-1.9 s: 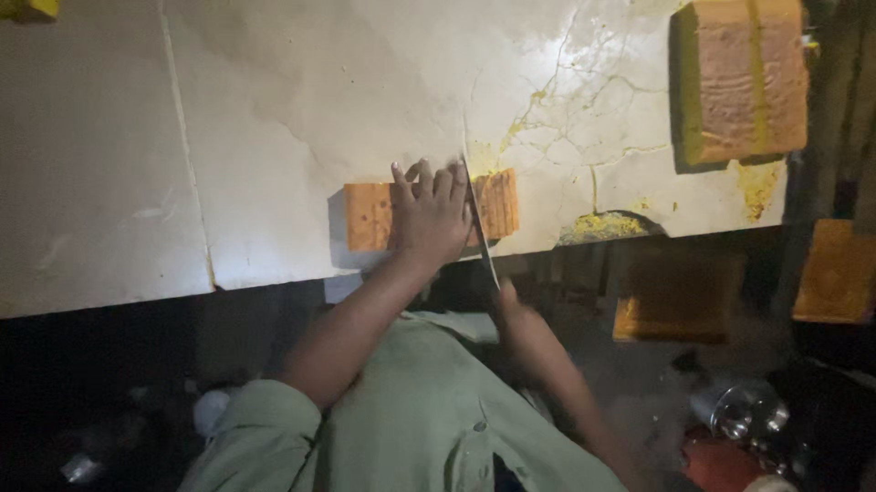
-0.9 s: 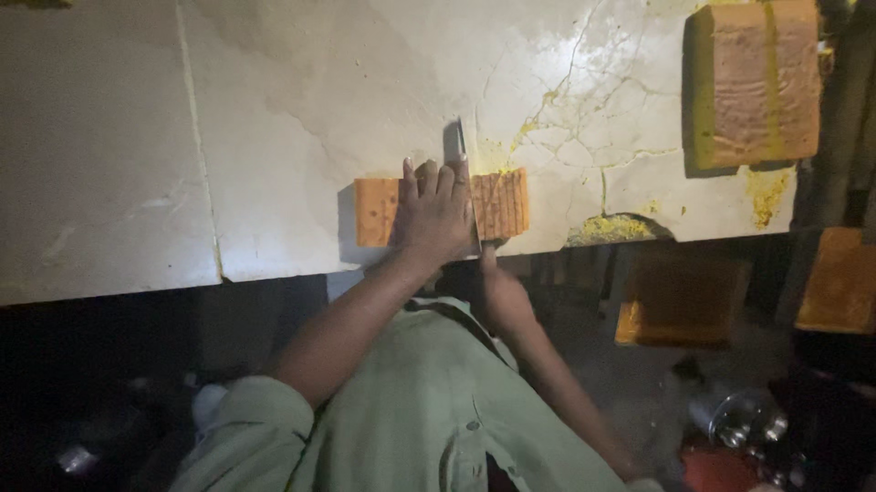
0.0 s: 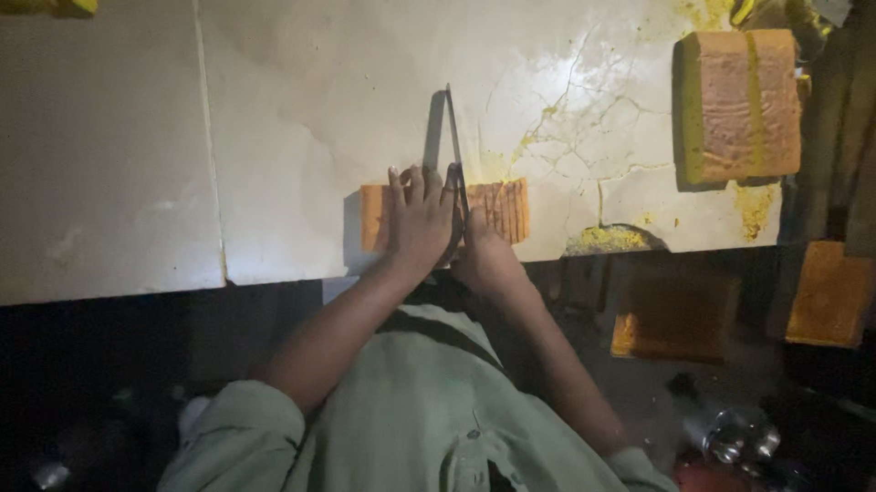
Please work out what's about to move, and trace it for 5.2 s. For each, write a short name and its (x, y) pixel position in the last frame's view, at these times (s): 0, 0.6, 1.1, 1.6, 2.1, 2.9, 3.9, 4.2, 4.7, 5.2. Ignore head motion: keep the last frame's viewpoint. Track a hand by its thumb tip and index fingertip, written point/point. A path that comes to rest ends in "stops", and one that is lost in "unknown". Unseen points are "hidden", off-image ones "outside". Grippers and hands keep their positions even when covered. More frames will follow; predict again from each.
long knife: (458, 167) (457, 172) (457, 223) (469, 280) (451, 231) (461, 282) (425, 176) (443, 272) (413, 172) (422, 203)
left hand: (457, 211)/(446, 167) (452, 208)/(443, 162) (451, 215)/(440, 171) (446, 220)/(436, 174) (442, 216)/(430, 171) (434, 219)/(423, 175) (417, 197)/(408, 155) (415, 208)/(406, 165) stops
right hand: (452, 261)/(474, 224) (448, 263)/(476, 219) (463, 300)/(475, 260) (465, 359)/(482, 327) (456, 308)/(474, 293) (464, 336)/(475, 333) (417, 264)/(436, 214) (444, 353)/(456, 298) (406, 266)/(426, 221) (421, 290)/(436, 248)

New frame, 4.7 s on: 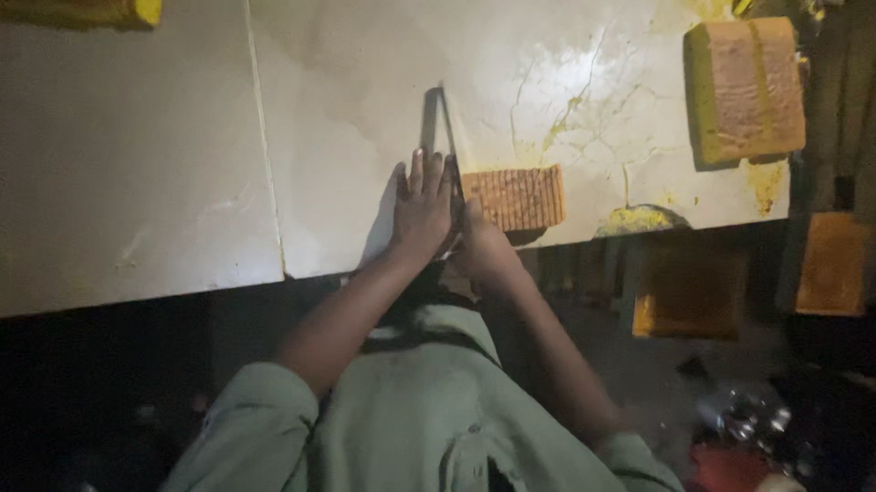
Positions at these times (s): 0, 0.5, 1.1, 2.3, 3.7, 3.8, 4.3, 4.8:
long knife: (454, 164) (458, 196) (454, 219) (463, 268) (441, 255) (434, 216) (418, 184) (431, 255)
left hand: (453, 199)/(446, 155) (453, 203)/(441, 159) (450, 207)/(438, 161) (438, 208)/(428, 164) (425, 207)/(415, 161) (425, 207)/(413, 159) (413, 200)/(400, 161) (415, 207)/(402, 164)
right hand: (452, 253)/(467, 210) (461, 278)/(472, 238) (473, 268)/(464, 290) (457, 357)/(468, 295) (432, 321)/(445, 289) (450, 268)/(447, 298) (418, 266)/(438, 224) (428, 333)/(444, 298)

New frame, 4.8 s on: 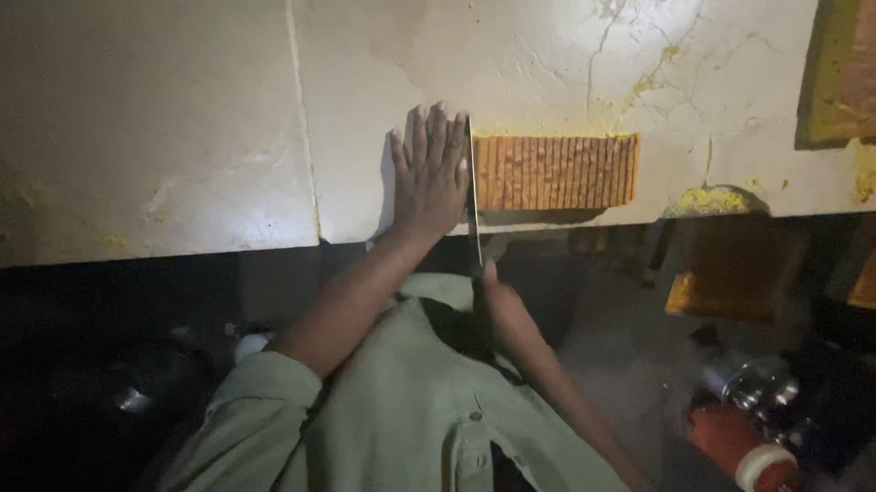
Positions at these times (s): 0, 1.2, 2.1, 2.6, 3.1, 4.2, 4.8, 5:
long knife: (475, 219) (634, 94) outside (489, 88) (681, 237) outside (705, 167) (716, 183)
brown-topped cake loaf: (543, 172) (541, 169) outside stops
brown-topped cake loaf: (849, 68) (849, 68) (849, 68) (849, 68) (849, 68) outside (601, 104) (636, 93)
left hand: (464, 164)/(456, 113) (502, 196)/(501, 125) (44, 20)/outside (396, 175)/(359, 123) (618, 228)/(647, 193) (843, 18)/outside (540, 166)/(499, 133) (613, 201)/(612, 151)
right hand: (465, 303)/(485, 266) (621, 189)/(631, 166) outside (506, 166)/(507, 162) (662, 299)/(668, 287) (807, 159)/(826, 147) (685, 236)/(692, 214) (687, 246)/(695, 231)

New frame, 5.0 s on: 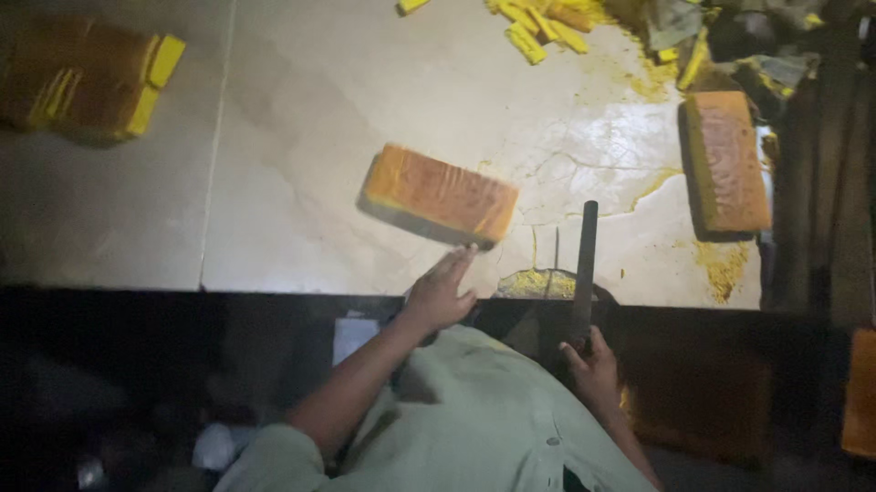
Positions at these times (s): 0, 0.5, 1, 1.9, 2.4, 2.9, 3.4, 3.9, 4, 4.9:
long knife: (584, 284) (533, 285) (472, 280) (459, 255) (498, 345) (453, 216) (461, 261) (470, 328) (462, 299) (450, 236)
brown-topped cake loaf: (439, 195) (449, 196) (384, 240) (379, 253) stops
left hand: (470, 289)/(464, 247) (482, 233)/(496, 172) (452, 256)/(456, 211) (447, 263)/(447, 218) (439, 210)/(440, 182) (440, 249)/(439, 218) (447, 257)/(442, 221) (442, 255)/(438, 220) (442, 253)/(436, 216) (432, 251)/(425, 212)
right hand: (564, 345)/(575, 331) (495, 339)/(512, 335) (471, 337)/(482, 317) (452, 323)/(466, 304) (490, 402)/(503, 393) (451, 295)/(467, 272) (460, 337)/(472, 302) (465, 383)/(477, 385) (459, 367)/(472, 338) (443, 313)/(464, 283)

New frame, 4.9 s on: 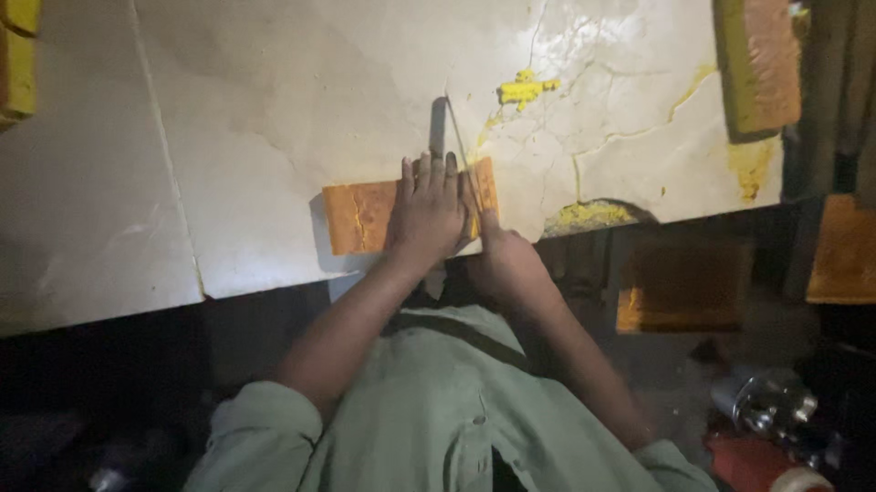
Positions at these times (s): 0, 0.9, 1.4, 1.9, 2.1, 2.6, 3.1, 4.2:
long knife: (467, 175) (463, 211) (450, 159) (458, 213) (440, 152) (453, 201) (475, 264) (425, 187)
left hand: (462, 200)/(447, 156) (455, 206)/(440, 158) (447, 194)/(435, 148) (446, 200)/(434, 158) (434, 195)/(428, 148) (442, 202)/(426, 158) (438, 205)/(421, 160) (422, 204)/(408, 160)
right hand: (475, 262)/(490, 225) (466, 300)/(485, 249) (461, 244)/(471, 205) (463, 289)/(474, 253) (434, 246)/(456, 196) (469, 285)/(476, 245) (484, 331)/(504, 306) (427, 284)/(451, 226)

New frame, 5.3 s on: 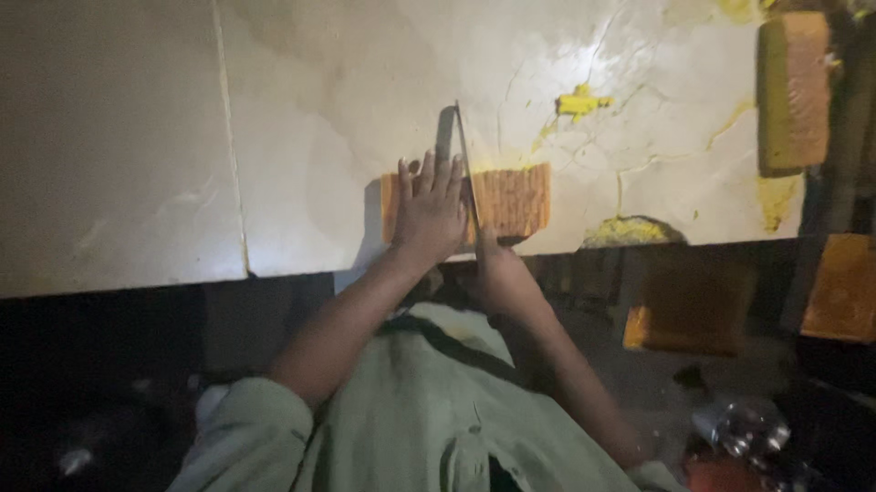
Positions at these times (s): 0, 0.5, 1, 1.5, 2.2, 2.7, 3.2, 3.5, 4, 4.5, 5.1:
long knife: (469, 184) (469, 237) (480, 268) (446, 167) (442, 163) (450, 191) (452, 247) (431, 155) (439, 209) (445, 271) (428, 234)
left hand: (464, 201)/(456, 156) (460, 209)/(448, 163) (454, 207)/(445, 160) (438, 189)/(434, 143) (444, 195)/(434, 147) (439, 204)/(429, 155) (437, 207)/(424, 160) (427, 199)/(418, 152) (433, 206)/(416, 159) (422, 208)/(412, 164) (415, 203)/(404, 155)
right hand: (465, 263)/(482, 244) (480, 289)/(478, 300) (487, 353)/(494, 316) (435, 259)/(447, 216) (462, 217)/(446, 239) (445, 264)/(459, 245) (456, 335)/(467, 282) (430, 255)/(447, 219) (441, 287)/(457, 266) (424, 333)/(451, 305) (427, 307)/(437, 261)

